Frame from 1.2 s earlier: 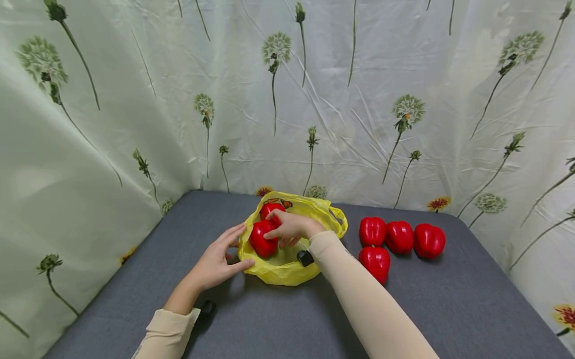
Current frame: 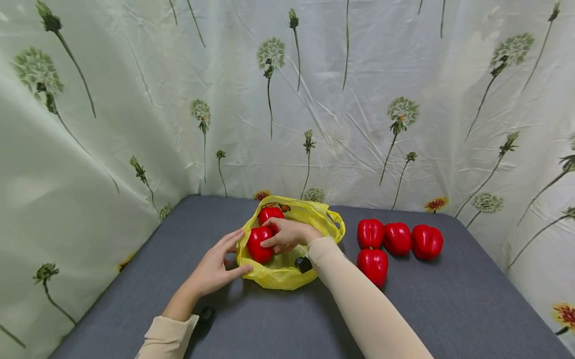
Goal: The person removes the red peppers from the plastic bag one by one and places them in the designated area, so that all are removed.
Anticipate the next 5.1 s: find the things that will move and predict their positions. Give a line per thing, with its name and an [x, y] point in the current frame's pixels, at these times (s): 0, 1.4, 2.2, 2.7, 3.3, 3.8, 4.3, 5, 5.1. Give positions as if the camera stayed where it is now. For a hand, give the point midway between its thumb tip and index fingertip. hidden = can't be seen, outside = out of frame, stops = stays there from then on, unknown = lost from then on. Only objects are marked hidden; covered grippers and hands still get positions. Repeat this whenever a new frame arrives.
red bell pepper: [261, 244] [271, 233] [283, 225] [296, 216] [312, 216] [324, 218] [339, 224] [368, 226] [372, 226]
right hand: [258, 240] [269, 230] [284, 217] [296, 207] [312, 208] [325, 210] [341, 215] [371, 217] [375, 217]

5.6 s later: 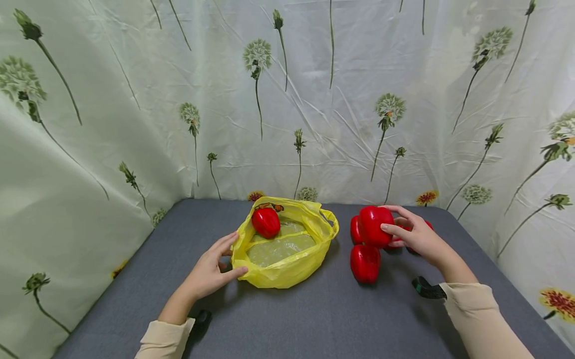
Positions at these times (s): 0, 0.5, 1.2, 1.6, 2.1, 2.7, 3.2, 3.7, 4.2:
red bell pepper: [376, 226] [386, 232] [393, 239] [396, 245] [398, 250] [397, 259] stops
right hand: [380, 218] [389, 223] [398, 232] [402, 237] [404, 242] [402, 251] stops

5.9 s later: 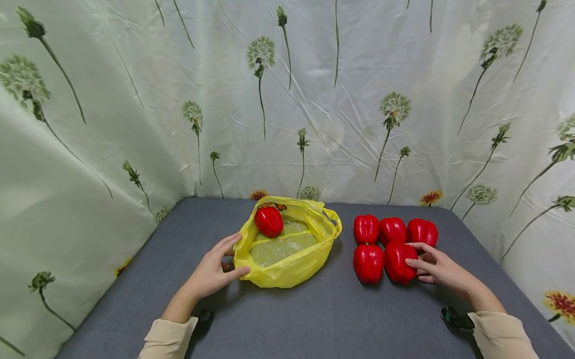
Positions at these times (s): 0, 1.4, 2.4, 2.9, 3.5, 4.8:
right hand: [406, 256] [419, 238] [377, 205] [344, 200] [310, 198] [274, 210]

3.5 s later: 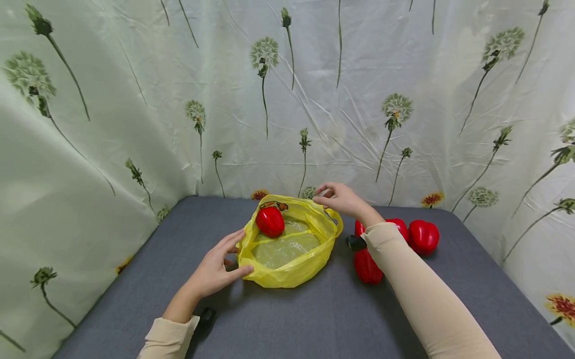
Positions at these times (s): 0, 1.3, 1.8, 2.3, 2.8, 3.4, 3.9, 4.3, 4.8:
right hand: [312, 197] [276, 209] [271, 213] [268, 214] [266, 219] [266, 222] [265, 222] [267, 219] [276, 209]

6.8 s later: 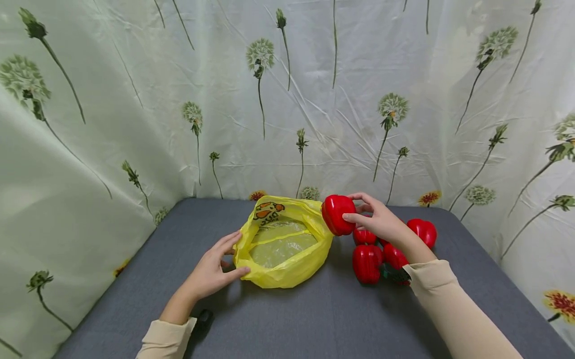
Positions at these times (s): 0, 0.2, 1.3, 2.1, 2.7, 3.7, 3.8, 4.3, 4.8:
red bell pepper: [339, 214] [352, 216] [395, 229] [418, 239] [429, 248] [437, 264] [437, 266] stops
right hand: [343, 209] [356, 210] [399, 223] [424, 234] [438, 243] [447, 259] [446, 262] [444, 265] [441, 265]

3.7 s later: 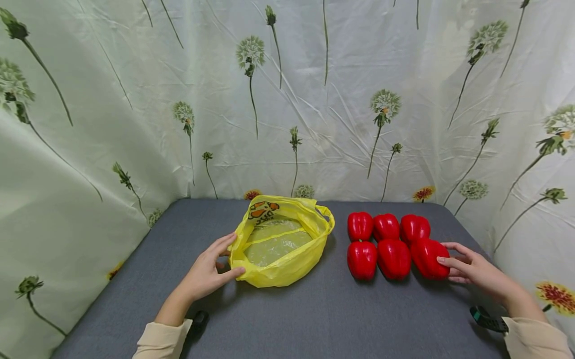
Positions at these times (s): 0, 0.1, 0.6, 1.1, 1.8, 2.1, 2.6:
left hand: [238, 253] [238, 253] [238, 253] [237, 254] [233, 250] [226, 245] [216, 234]

